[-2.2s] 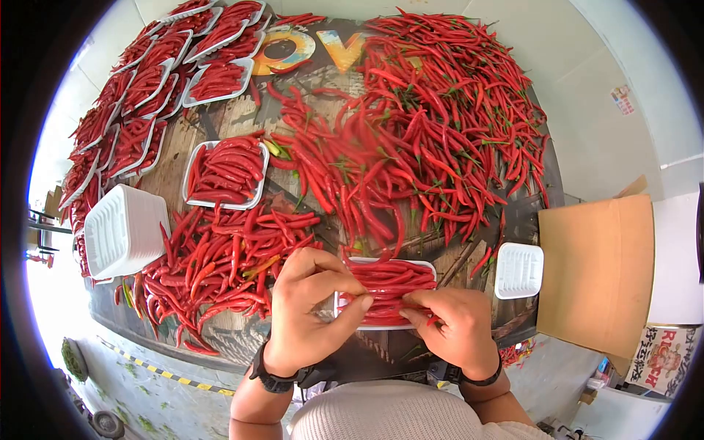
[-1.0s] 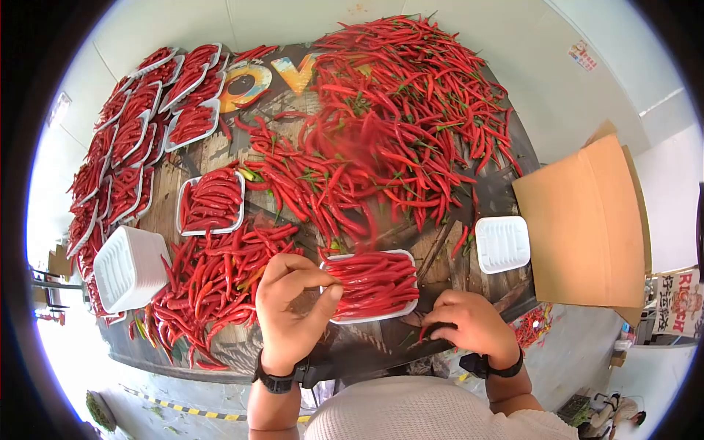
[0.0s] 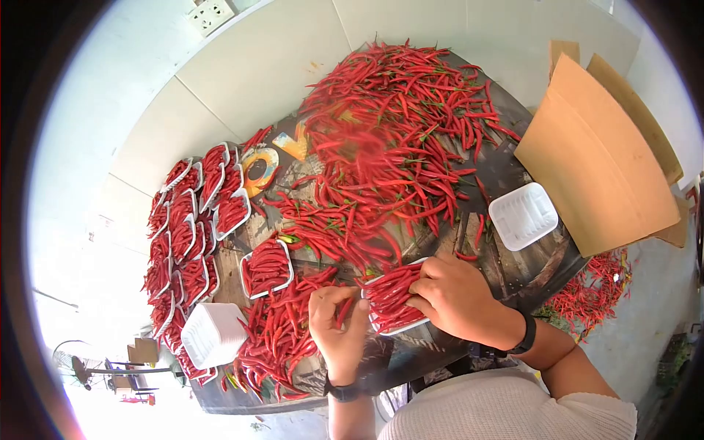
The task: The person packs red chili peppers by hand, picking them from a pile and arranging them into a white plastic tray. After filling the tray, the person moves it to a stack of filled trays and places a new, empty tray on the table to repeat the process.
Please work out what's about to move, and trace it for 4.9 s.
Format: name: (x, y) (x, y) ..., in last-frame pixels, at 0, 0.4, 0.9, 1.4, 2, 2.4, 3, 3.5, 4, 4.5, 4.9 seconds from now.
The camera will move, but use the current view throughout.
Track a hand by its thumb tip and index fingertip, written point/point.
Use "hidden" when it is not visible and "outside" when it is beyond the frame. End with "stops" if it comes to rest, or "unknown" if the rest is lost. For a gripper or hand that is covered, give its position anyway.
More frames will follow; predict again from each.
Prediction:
white tray filled with red chilies: (400, 297) (400, 297) (400, 297) (411, 293) (409, 295) (407, 295) (415, 293) (414, 291) (359, 287) (316, 344) (285, 358)
left hand: (365, 302)/(354, 293) (369, 303)/(359, 290) (405, 332)/(369, 277) (414, 335)/(386, 269) (401, 333)/(370, 262) (401, 334)/(371, 261) (413, 328)/(397, 254) (408, 321)/(398, 250) (365, 320)/(329, 247) (318, 377)/(275, 316) (292, 390)/(243, 333)
right hand: (413, 303)/(418, 293) (432, 291)/(440, 283) (463, 275)/(465, 260) (449, 288)/(443, 266) (417, 260)/(408, 251) (409, 266)/(396, 257) (449, 288)/(444, 264) (450, 291)/(443, 258) (422, 270)/(410, 237) (240, 248)/(231, 241) (230, 248)/(231, 242)

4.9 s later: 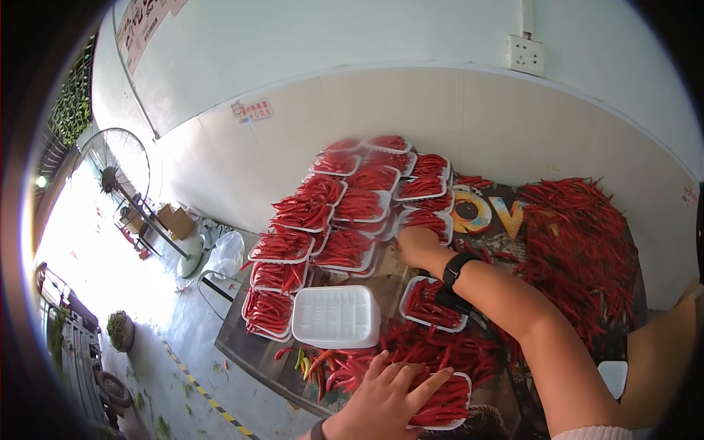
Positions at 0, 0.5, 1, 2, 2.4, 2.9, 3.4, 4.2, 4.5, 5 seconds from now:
white tray filled with red chilies: (437, 398) (427, 401) (427, 400) (447, 235) (409, 247) (403, 243) (412, 252) (418, 255) stops
left hand: (420, 428)/(452, 366) (413, 428)/(441, 368) (411, 428)/(438, 368) (435, 266)/(432, 190) (407, 271)/(395, 212) (402, 265)/(383, 210) (407, 273)/(397, 216) (400, 274)/(413, 228) (394, 276)/(410, 237) (396, 270)/(412, 241)
right hand: (400, 253)/(402, 248) (404, 250)/(403, 246) (394, 246)/(395, 245) (588, 356)/(585, 349) (532, 296)/(523, 288) (426, 276)/(423, 266) (448, 277)/(442, 269) (469, 263)/(461, 252) (476, 272)/(471, 263) (464, 292)/(458, 288)

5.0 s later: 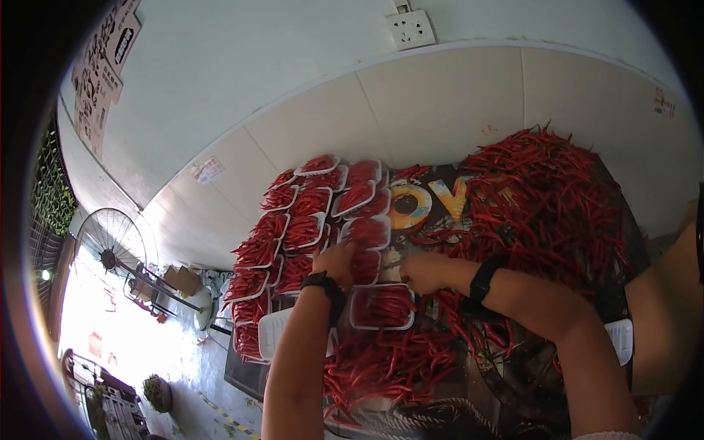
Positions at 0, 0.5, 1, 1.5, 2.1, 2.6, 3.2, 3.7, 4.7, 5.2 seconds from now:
white tray of loosely packed red chilies: (383, 307) (391, 304) (397, 306) (401, 302) (442, 330) (503, 405) (503, 404) (502, 403) (502, 403) (495, 399)
slender red chili pepper: hidden hidden hidden hidden (473, 308) (473, 308) (532, 391) hidden hidden hidden
left hand: (343, 282)/(353, 251) (352, 272)/(317, 224) (356, 312)/(349, 294) (359, 308)/(350, 291) (387, 345)/(379, 314) (470, 426)/(464, 390) (462, 423)/(458, 410) (472, 427)/(463, 411) (487, 436)/(465, 425) (480, 432)/(460, 419)
right hand: (414, 287)/(410, 283) (417, 284)/(411, 279) (423, 286)/(419, 279) (417, 273)/(411, 267) (478, 303)/(468, 294) (538, 393)/(538, 380) (540, 402)/(547, 393) (528, 393)/(534, 386) (525, 424)/(538, 394) (543, 407)/(553, 383)

